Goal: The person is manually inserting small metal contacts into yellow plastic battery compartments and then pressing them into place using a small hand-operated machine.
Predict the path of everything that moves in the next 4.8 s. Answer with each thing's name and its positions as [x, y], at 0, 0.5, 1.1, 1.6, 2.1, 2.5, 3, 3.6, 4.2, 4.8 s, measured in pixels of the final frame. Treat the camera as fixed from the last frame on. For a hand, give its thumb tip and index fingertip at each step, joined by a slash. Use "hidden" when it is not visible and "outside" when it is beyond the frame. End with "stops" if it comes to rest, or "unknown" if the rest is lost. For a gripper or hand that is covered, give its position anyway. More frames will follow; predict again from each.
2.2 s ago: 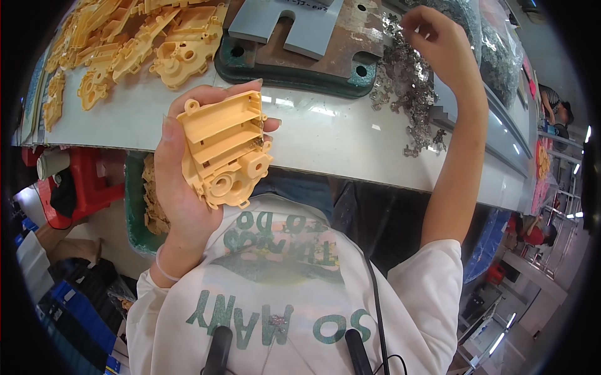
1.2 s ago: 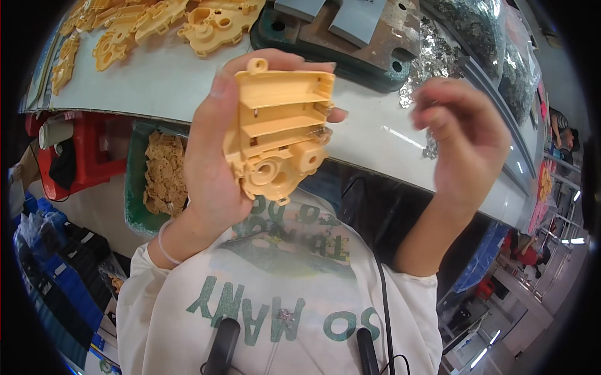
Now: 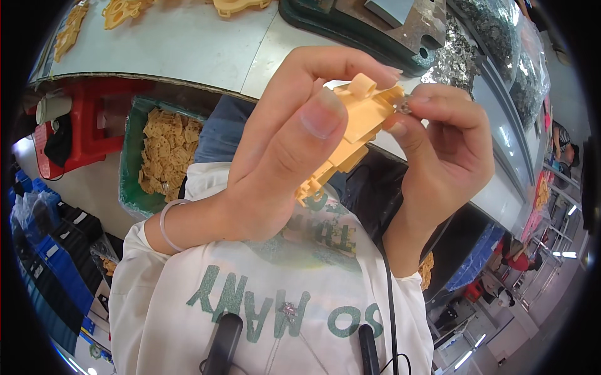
yellow plastic battery compartment: [355, 127] [356, 123] [356, 121] [351, 118] [360, 120] [359, 122] [354, 124] [349, 125] [324, 50] outside
small metal spring contact: [403, 106] [411, 102] [404, 106] [391, 93] [391, 107] [391, 114] [388, 110] [380, 110] [376, 8] hidden
left hand: [312, 97]/[372, 74] [324, 103]/[368, 79] [324, 116]/[368, 79] [314, 109]/[359, 72] [326, 116]/[368, 83] [322, 107]/[371, 89] unknown
right hand: [384, 121]/[419, 105] [400, 119]/[427, 106] [397, 117]/[416, 112] [386, 117]/[398, 104] [393, 115]/[405, 104] [398, 120]/[407, 110] [391, 117]/[404, 106] [385, 108]/[410, 90] [348, 112]/[366, 55] outside

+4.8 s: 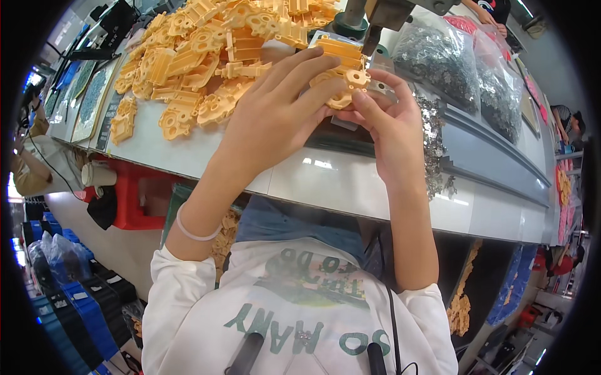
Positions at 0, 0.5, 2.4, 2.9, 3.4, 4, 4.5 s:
left hand: [319, 107]/[343, 82] [312, 96]/[330, 84] [319, 101]/[349, 88] [320, 108]/[347, 93] [324, 114]/[340, 101] [322, 96]/[325, 91] [319, 96]/[325, 93]
right hand: [358, 92]/[368, 77] [376, 95]/[381, 80] unknown

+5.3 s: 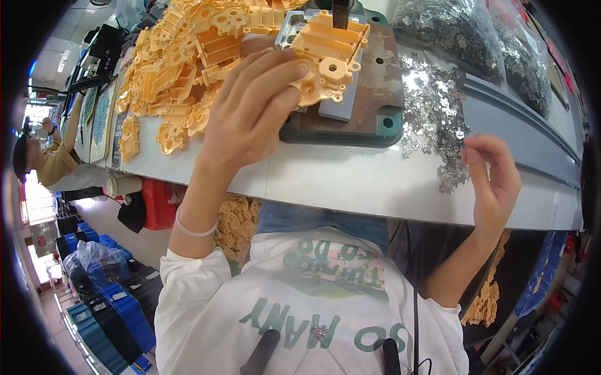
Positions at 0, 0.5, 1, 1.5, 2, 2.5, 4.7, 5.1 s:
yellow plastic battery compartment: [324, 56] [309, 121] [300, 188] [231, 231] hidden hidden hidden hidden
yellow plastic battery compartment: hidden hidden hidden hidden hidden [179, 66] [311, 188] [305, 199]
left hand: [295, 98]/[290, 93] [254, 135]/[262, 124] [206, 175]/[239, 154] [192, 225]/[210, 197] [158, 209]/[158, 210] [171, 76]/[168, 66] [247, 151]/[286, 113] [235, 192]/[309, 131]
right hand: [473, 151]/[471, 144] [455, 158]/[452, 149] [356, 223]/[354, 154] [316, 231]/[308, 190] [391, 192]/[383, 167] [421, 203]/[416, 187] [382, 206]/[388, 186] [377, 215]/[383, 197]

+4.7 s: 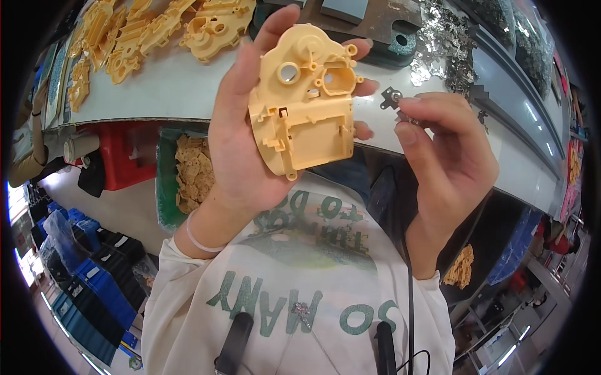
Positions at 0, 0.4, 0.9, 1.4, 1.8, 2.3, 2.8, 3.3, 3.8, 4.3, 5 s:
yellow plastic battery compartment: [303, 101] [298, 111] [284, 117] [309, 96] [309, 101] [296, 96] [298, 98] [288, 97] [287, 97] [259, 94] [266, 86]
small metal spring contact: [406, 117] [406, 132] [419, 138] [356, 168] [362, 165] [328, 165] [321, 160] [312, 152] [319, 145] [279, 129] [269, 126]
small metal contact plate: [390, 97] [394, 106] [413, 111] [375, 143] [372, 139] [341, 149] hidden hidden hidden [316, 138] [456, 117]
left hand: [217, 47]/[279, 3] [193, 88]/[304, 32] [208, 110]/[292, 50] [242, 53]/[265, 19] [223, 63]/[265, 22] [213, 86]/[246, 37] [208, 91]/[237, 41] [198, 95]/[225, 43] [189, 99]/[213, 47] [173, 102]/[192, 46] [173, 73]/[211, 21]
right hand: [401, 131]/[413, 105] [397, 142]/[406, 119] [413, 150]/[422, 124] [339, 183]/[378, 160] [340, 187]/[376, 156] [326, 181]/[347, 157] [314, 173]/[337, 142] [327, 153]/[327, 142] [332, 158]/[329, 148] [313, 160]/[314, 155] [465, 124]/[468, 114]

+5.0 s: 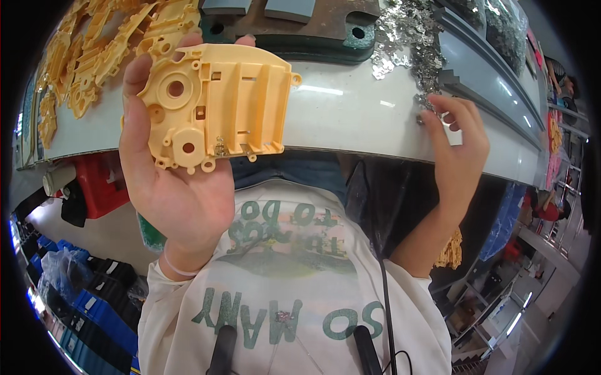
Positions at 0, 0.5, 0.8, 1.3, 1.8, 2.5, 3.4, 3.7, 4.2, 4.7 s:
yellow plastic battery compartment: [211, 106] [237, 109] [240, 112] [247, 113] [251, 106] [258, 95] [274, 110] [255, 108] [249, 153] [253, 152]
small metal spring contact: [221, 147] [238, 155] [239, 158] [244, 158] [247, 152] [252, 143] [284, 158] [279, 154] [273, 192] [273, 192]
small metal spring contact: hidden hidden hidden hidden hidden [396, 1] [393, 126] [349, 170] [328, 156] [322, 159]
left hand: [119, 110]/[148, 47] [137, 102]/[181, 35] [139, 103]/[184, 35] [153, 101]/[198, 39] unknown
right hand: [435, 112]/[437, 101] [446, 88]/[450, 83] [439, 95]/[447, 89] [458, 122]/[461, 112] [462, 114]/[464, 108] [416, 8]/[416, 6] [386, 139]/[389, 115] [347, 188]/[357, 163] [330, 164]/[344, 152] [323, 172]/[341, 158]

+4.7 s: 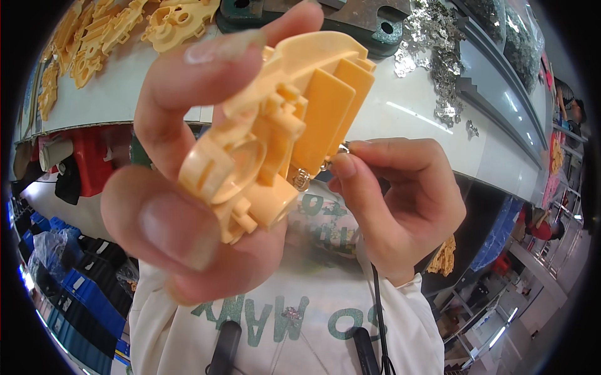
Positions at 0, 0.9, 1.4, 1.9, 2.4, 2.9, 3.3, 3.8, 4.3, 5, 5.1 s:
yellow plastic battery compartment: [282, 131] [257, 109] [248, 115] [253, 117] [237, 105] [241, 103] [242, 108] [256, 115] [255, 105] [272, 109] [265, 113]
small metal spring contact: [300, 178] [281, 164] [280, 166] [283, 165] [265, 152] [263, 155] [261, 166] [274, 184] [271, 164] [275, 165] [267, 171]
small metal spring contact: [343, 150] [338, 157] [341, 157] [332, 146] [319, 141] [327, 146] [333, 161] [349, 185] [351, 171] [324, 168] [316, 171]
left hand: [123, 287]/[66, 194] [93, 163]/[106, 62] [93, 200]/[71, 96] [94, 206]/[73, 85] [115, 144]/[155, 32] [91, 150]/[120, 58] [88, 168]/[96, 102] [96, 154]/[110, 83] [135, 99]/[169, 29] [151, 113]/[184, 27] [145, 120]/[181, 30]
right hand: [342, 164]/[363, 151] [334, 166]/[352, 156] [346, 172]/[358, 157] [343, 162]/[351, 145] [327, 152]/[336, 143] [323, 158]/[348, 146] [325, 166]/[350, 150] [313, 190]/[354, 177] [310, 183]/[355, 171] [316, 176]/[347, 165] [311, 176]/[342, 169]

